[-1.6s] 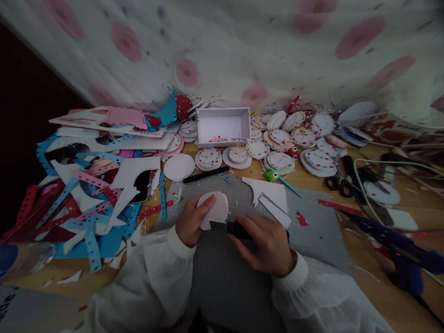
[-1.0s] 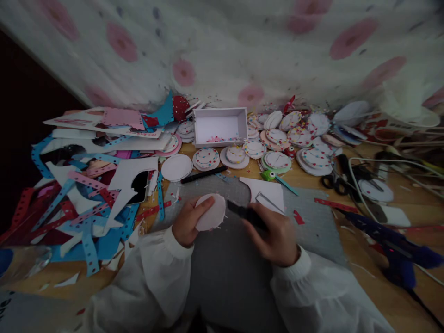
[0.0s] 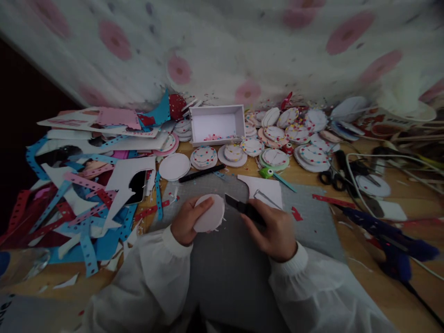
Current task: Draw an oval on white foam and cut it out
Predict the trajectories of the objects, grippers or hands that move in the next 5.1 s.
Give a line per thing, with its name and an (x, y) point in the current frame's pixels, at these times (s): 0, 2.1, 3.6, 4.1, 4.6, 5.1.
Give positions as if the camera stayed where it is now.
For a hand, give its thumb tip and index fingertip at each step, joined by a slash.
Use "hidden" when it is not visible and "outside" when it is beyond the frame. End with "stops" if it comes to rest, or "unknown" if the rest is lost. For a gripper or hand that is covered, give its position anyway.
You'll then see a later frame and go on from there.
white foam oval: (210, 213) hidden (209, 211) (211, 212) (209, 205) (210, 204)
black utility knife: (253, 214) (248, 222) (243, 228) (260, 208) (242, 231) (243, 228)
right hand: (242, 218)/(243, 208) (236, 227)/(237, 217) (229, 234)/(231, 225) (249, 208)/(253, 201) (225, 237)/(228, 226) (226, 231)/(229, 222)

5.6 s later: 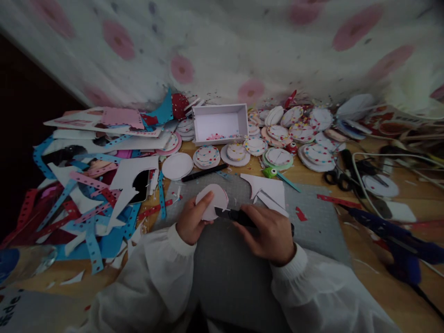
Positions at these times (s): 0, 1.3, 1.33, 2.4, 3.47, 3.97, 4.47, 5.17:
white foam oval: (212, 203) (214, 217) (215, 217) (214, 223) (214, 219) (214, 221) (214, 222) (215, 226)
black utility knife: (250, 220) (263, 210) (264, 209) (269, 229) (258, 218) (254, 229) (254, 232) (255, 234)
right hand: (235, 223)/(239, 214) (248, 213)/(250, 203) (250, 211)/(252, 201) (261, 218)/(259, 223) (242, 219)/(250, 221) (237, 235)/(246, 231) (237, 238)/(247, 235) (239, 242)/(247, 239)

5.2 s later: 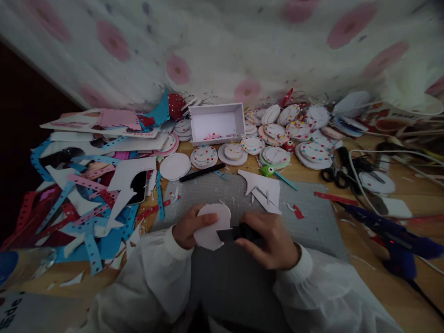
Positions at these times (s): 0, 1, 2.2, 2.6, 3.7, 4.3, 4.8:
white foam oval: (212, 226) (221, 228) (217, 243) (225, 234) (213, 227) stops
black utility knife: (252, 233) (263, 204) (249, 226) (258, 231) (244, 235) stops
left hand: (221, 215)/(222, 223) (232, 226)/(227, 226) (214, 255)/(219, 224) (228, 255)/(228, 211) (229, 246)/(224, 211) (223, 240)/(224, 212) (231, 252)/(215, 191)
right hand: (235, 241)/(244, 238) (250, 201)/(255, 202) (239, 224)/(238, 208) (235, 227)/(236, 222) (228, 240)/(243, 241) stops

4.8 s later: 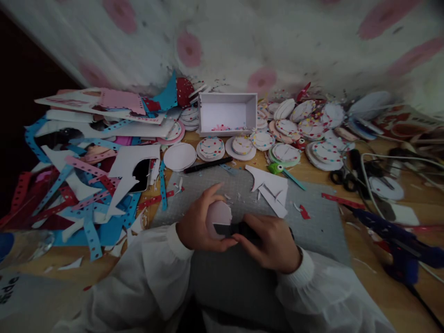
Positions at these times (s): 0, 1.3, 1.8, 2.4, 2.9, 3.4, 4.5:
white foam oval: (219, 219) (220, 213) (217, 215) (225, 214) (215, 217) (222, 210) (238, 195)
black utility knife: (250, 231) (262, 216) (252, 228) (246, 230) (262, 209) (274, 203) (280, 211)
left hand: (237, 247)/(224, 185) (236, 236)/(233, 193) (234, 236)/(234, 209) (232, 235)/(242, 218) (226, 232)/(230, 207) (234, 230)/(225, 182) (15, 164)/(12, 175)
right hand: (234, 235)/(247, 237) (248, 215)/(256, 218) (236, 230)/(244, 229) (228, 233)/(237, 227) (247, 207)/(260, 215) (258, 194)/(267, 189) (239, 223)/(226, 220)

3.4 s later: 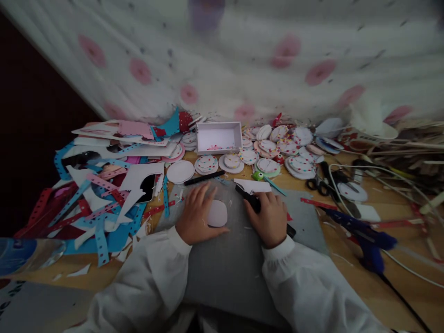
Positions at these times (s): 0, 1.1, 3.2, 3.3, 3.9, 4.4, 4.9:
white foam oval: (216, 214) (229, 199) stops
thin clear plastic strip: hidden hidden hidden hidden (218, 217) (221, 228) (220, 221)
left hand: (228, 231)/(219, 190) (57, 178)/(52, 187) unknown
right hand: (247, 200)/(255, 196) (232, 225)/(221, 223) (240, 218)/(232, 204) (240, 217)/(233, 205) (220, 229)/(222, 231) (221, 235)/(221, 234) (223, 229)/(226, 233)

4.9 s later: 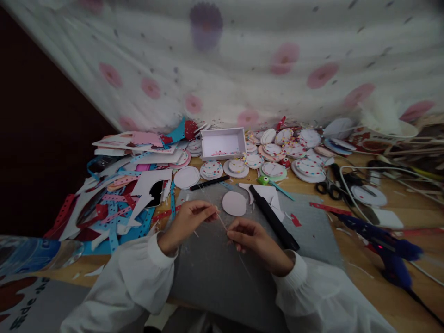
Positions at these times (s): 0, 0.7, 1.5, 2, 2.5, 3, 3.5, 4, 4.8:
thin clear plastic strip: (223, 225) (216, 211) (211, 146) (219, 219) (213, 254) (225, 221) (202, 199) hidden hidden
left hand: (219, 207)/(217, 216) (206, 187)/(209, 193) (220, 161)/(220, 164) (221, 208)/(220, 205) (214, 211)/(212, 215) (229, 225)/(228, 231) (164, 195)/(171, 194) (157, 188)/(168, 187) unknown
right hand: (226, 233)/(230, 237) (228, 233)/(233, 236) (225, 221)/(227, 220) (222, 237)/(222, 235) (221, 244)/(223, 241) (226, 212)/(228, 218) (245, 207)/(239, 210) (271, 190)/(268, 191) (196, 188)/(199, 200)

